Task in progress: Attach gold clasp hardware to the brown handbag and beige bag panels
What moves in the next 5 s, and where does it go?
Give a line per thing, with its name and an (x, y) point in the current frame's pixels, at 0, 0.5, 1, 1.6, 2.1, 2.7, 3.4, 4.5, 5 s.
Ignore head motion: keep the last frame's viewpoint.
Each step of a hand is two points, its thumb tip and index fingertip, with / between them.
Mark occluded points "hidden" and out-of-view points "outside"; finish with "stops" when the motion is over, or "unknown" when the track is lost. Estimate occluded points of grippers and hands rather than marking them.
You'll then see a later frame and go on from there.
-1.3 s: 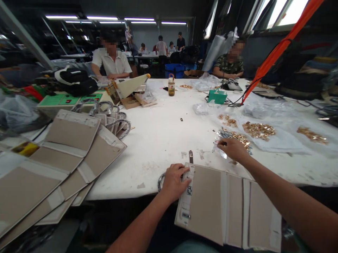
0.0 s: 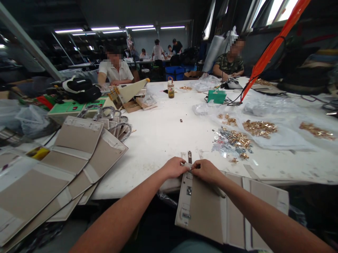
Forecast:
beige bag panel with handles: (234, 214) (235, 212) (235, 211) (235, 212) (234, 211) (235, 208) (236, 212) (227, 210) (227, 214)
wooden-handled hand tool: (218, 191) (221, 193) (222, 195) hidden hidden hidden (203, 166) (187, 157) (191, 159)
small silver backing plate: (190, 167) (191, 168) (193, 172) (192, 172) (191, 171) (191, 171) (192, 175) stops
right hand: (195, 171)/(193, 172) (195, 170)/(195, 171) (198, 172)/(195, 173) (196, 174)/(194, 173) (195, 174)/(193, 173) (196, 174)/(194, 172) (201, 152)/(202, 157) (178, 152)/(186, 162) (184, 152)/(191, 164)

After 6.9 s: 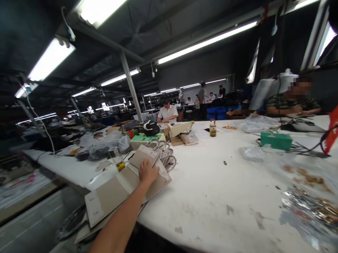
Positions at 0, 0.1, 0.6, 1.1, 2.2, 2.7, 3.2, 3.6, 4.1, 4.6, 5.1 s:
beige bag panel with handles: (127, 179) (126, 177) (120, 177) (137, 190) (207, 245) (198, 245) (194, 241) (191, 241) (189, 241) (188, 234) (186, 240)
small silver backing plate: hidden hidden hidden hidden hidden hidden hidden hidden hidden (315, 233) (247, 231)
left hand: (157, 167)/(149, 160) (157, 165)/(150, 158) (147, 157)/(147, 153) (163, 184)/(173, 175) (237, 231)/(238, 218) (238, 237)/(239, 226) (237, 245)/(243, 234) (237, 245)/(242, 233) (234, 240)/(240, 229) (233, 241)/(239, 229) (234, 243)/(238, 230)

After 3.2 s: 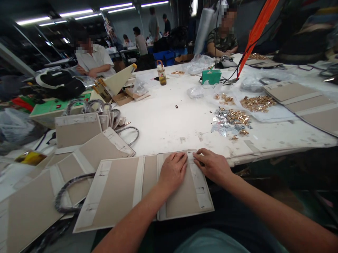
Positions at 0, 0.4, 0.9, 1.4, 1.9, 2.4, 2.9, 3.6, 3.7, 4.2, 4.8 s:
beige bag panel with handles: (149, 188) (149, 188) (148, 188) (148, 186) (148, 188) (149, 188) (147, 187) (147, 174) (147, 174) (149, 185) (149, 188)
small silver backing plate: hidden hidden hidden (223, 133) (192, 151) (189, 155) (187, 155) (191, 155) stops
small metal clasp washer: hidden hidden hidden hidden hidden hidden hidden hidden (211, 117) (198, 148) (194, 172)
right hand: (196, 160)/(193, 155) (194, 159)/(195, 159) (203, 146)/(201, 144) (225, 132)/(225, 132) (193, 148)/(192, 148) (192, 153)/(192, 155) (191, 152)/(191, 154) (213, 119)/(211, 117) (213, 120)/(212, 119) (202, 146)/(203, 147) (196, 172)/(194, 171)

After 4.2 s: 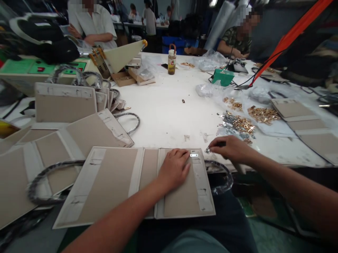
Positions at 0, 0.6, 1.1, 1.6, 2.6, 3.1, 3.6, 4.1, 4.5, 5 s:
wooden-handled hand tool: (233, 162) hidden hidden (208, 152) (190, 150) (202, 153) (210, 160) (215, 175) (214, 170) (207, 172)
small metal clasp washer: (208, 150) (198, 174) stops
left hand: (190, 164)/(192, 153) (191, 167)/(193, 155) (191, 167)/(193, 155) (191, 165)/(193, 154) (190, 166)/(191, 155) (191, 165)/(193, 154) (196, 216)/(204, 182) (204, 217)/(203, 179) (202, 214)/(202, 177) (202, 214)/(202, 179)
right hand: (212, 148)/(211, 150) (200, 173)/(198, 172) (200, 172)/(199, 173) (222, 127)/(222, 144) (182, 132)/(192, 149) (200, 137)/(205, 151) (206, 141)/(210, 156) (224, 150)/(225, 166) (230, 148)/(229, 161) (209, 151)/(213, 166)

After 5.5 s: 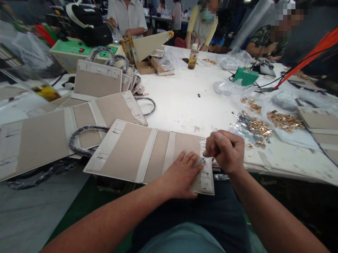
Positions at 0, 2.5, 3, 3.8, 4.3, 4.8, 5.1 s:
beige bag panel with handles: (157, 157) hidden hidden (296, 223) (302, 208) (242, 186) (235, 182)

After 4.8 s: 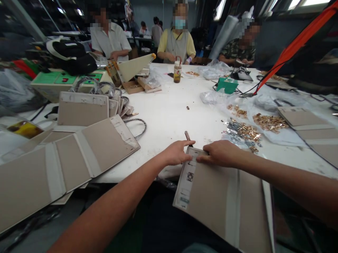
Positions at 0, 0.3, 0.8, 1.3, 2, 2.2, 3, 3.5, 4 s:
beige bag panel with handles: (246, 207) (237, 202) (242, 206) (242, 210) (240, 194) (236, 192) (229, 191) (233, 198) (241, 201)
wooden-handled hand tool: hidden hidden hidden hidden (212, 178) (204, 176) (188, 177) (185, 180) hidden
left hand: (192, 157)/(196, 142) (191, 172)/(189, 150) (179, 207)/(191, 183) (180, 207)/(190, 183) (198, 215)/(194, 183) (198, 214)/(194, 183) (196, 213)/(192, 184) (196, 215)/(193, 186) (207, 225)/(197, 192)
right hand: (197, 157)/(208, 156) (193, 156)/(201, 155) (205, 159)/(206, 153) (263, 183)/(264, 187) (221, 159)/(220, 175) (220, 154)/(219, 169) (194, 161)/(198, 178) (176, 162)/(186, 180) (196, 163)/(198, 164)

